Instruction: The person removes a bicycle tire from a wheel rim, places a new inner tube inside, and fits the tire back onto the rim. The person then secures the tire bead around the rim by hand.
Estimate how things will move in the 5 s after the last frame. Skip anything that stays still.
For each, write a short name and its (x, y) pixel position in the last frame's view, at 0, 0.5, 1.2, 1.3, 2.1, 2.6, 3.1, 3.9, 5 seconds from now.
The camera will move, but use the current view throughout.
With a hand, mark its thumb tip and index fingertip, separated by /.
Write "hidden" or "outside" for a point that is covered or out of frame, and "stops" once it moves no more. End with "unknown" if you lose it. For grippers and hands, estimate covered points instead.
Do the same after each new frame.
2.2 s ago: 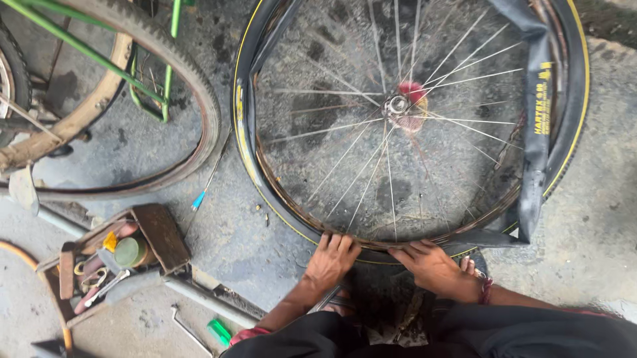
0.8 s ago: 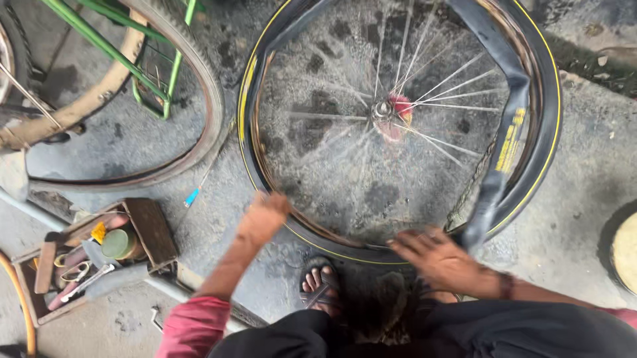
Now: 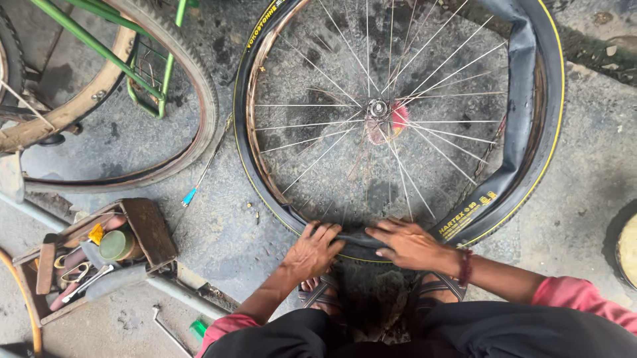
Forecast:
black rubber inner tube: (514, 159) (511, 162) (519, 161) (518, 159) (515, 165) (517, 162) (519, 159) (524, 154) (502, 148)
left hand: (333, 263)/(343, 242) (336, 254)/(341, 247) (330, 269)/(342, 241) (310, 246)/(321, 236) (340, 264)/(360, 245) (350, 267)/(362, 251) (349, 274)/(355, 247) (354, 270)/(369, 252) (308, 254)/(313, 235)
right hand: (377, 254)/(367, 228) (404, 269)/(383, 249) (394, 271)/(366, 246) (391, 276)/(373, 242) (426, 272)/(410, 241) (426, 274)/(406, 254) (429, 272)/(408, 252) (420, 290)/(391, 254) (405, 274)/(390, 243)

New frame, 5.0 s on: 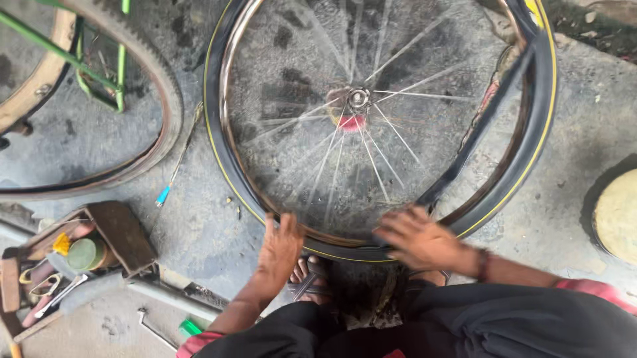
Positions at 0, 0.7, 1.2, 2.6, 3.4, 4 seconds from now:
black rubber inner tube: (483, 124) (482, 129) (473, 135) (475, 162) (474, 184) (467, 196)
left hand: (294, 244)/(297, 224) (334, 255)/(341, 245) (334, 262)/(341, 244) (332, 252)/(342, 238) (331, 258)/(336, 245) (329, 250)/(333, 239)
right hand: (391, 257)/(375, 227) (387, 258)/(355, 235) (382, 258)/(348, 235) (387, 259)/(361, 234) (383, 253)/(357, 230) (386, 259)/(362, 238)

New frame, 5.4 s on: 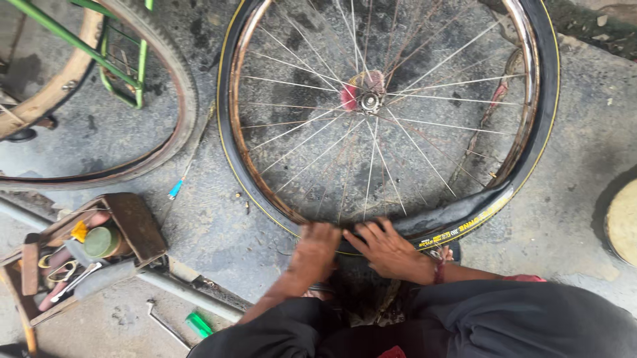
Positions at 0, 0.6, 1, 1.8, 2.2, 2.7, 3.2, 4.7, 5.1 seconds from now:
left hand: (335, 262)/(333, 235) (344, 251)/(349, 243) (345, 251)/(351, 242) (341, 243)/(345, 236) (341, 237)/(345, 229) (337, 244)/(342, 234) (342, 241)/(348, 232) (340, 245)/(351, 229) (348, 239)/(356, 230)
right hand: (369, 262)/(348, 231) (392, 258)/(371, 238) (394, 262)/(373, 239) (406, 249)/(388, 225) (399, 248)/(384, 224) (420, 241)/(399, 214) (413, 231)/(387, 209) (403, 253)/(389, 234) (401, 248)/(381, 227)

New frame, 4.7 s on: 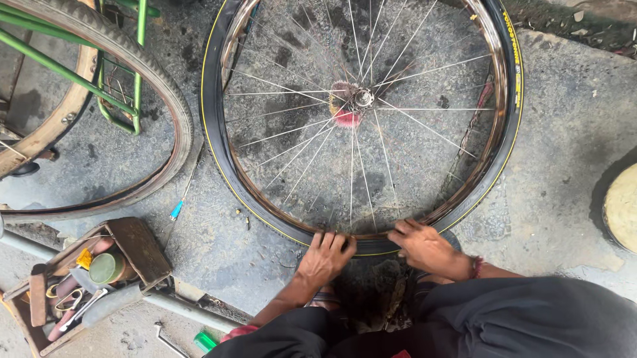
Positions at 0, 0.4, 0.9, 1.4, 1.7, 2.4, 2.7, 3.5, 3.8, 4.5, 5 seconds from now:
left hand: (343, 252)/(353, 236) (351, 246)/(357, 237) (347, 251)/(355, 240) (344, 259)/(352, 225) (319, 245)/(331, 229) (337, 257)/(343, 233) (311, 252)/(320, 226) (339, 248)/(346, 239) (342, 248)/(349, 235) (333, 251)/(339, 240) (331, 253)/(336, 246)
right hand: (407, 256)/(390, 238) (405, 251)/(383, 231) (394, 253)/(379, 232) (442, 228)/(423, 211) (397, 262)/(382, 232) (406, 248)/(381, 231) (402, 249)/(390, 224) (414, 252)/(397, 234) (406, 241)/(390, 231) (407, 258)/(387, 240) (400, 251)/(386, 243)

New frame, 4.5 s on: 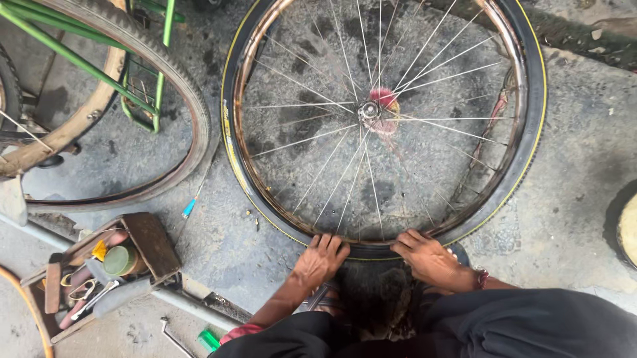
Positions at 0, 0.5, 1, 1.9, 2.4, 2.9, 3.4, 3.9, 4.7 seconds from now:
spoked bicycle wheel with yellow-striped black tire: (372, 111) (373, 114) (375, 121) (378, 114) (380, 117) (380, 116) (383, 116) (381, 118) (382, 121)
left hand: (339, 257)/(346, 246) (337, 259)/(342, 252) (344, 265)/(346, 257) (296, 241)/(302, 235) (295, 233)/(290, 210) (289, 209)/(278, 204) (276, 194)/(264, 193) (281, 208)/(237, 198) (289, 213)/(240, 192)
right hand: (413, 268)/(393, 249) (406, 261)/(393, 252) (404, 271)/(379, 254) (391, 276)/(360, 242) (375, 272)/(351, 251) (371, 266)/(357, 253) (361, 271)/(347, 250) (369, 285)/(348, 241) (329, 246)/(321, 240)

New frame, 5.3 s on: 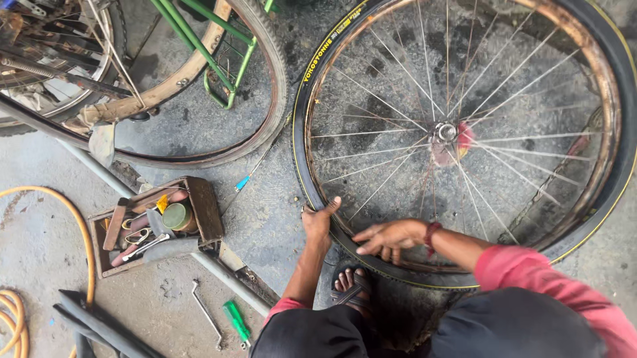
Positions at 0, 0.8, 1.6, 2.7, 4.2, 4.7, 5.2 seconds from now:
spoked bicycle wheel with yellow-striped black tire: (449, 133) (453, 129) (450, 125) (464, 125) (451, 1) (445, 4) outside
left hand: (340, 202)/(325, 198) (315, 182)/(326, 184) (313, 185)/(318, 188) (324, 177)/(325, 180) outside outside outside
right hand: (358, 249)/(354, 237) (412, 263)/(407, 248) (445, 301)/(441, 272) (417, 261)/(414, 259) (257, 148)/(252, 122) (245, 161)/(247, 141) (211, 140)/(212, 95)

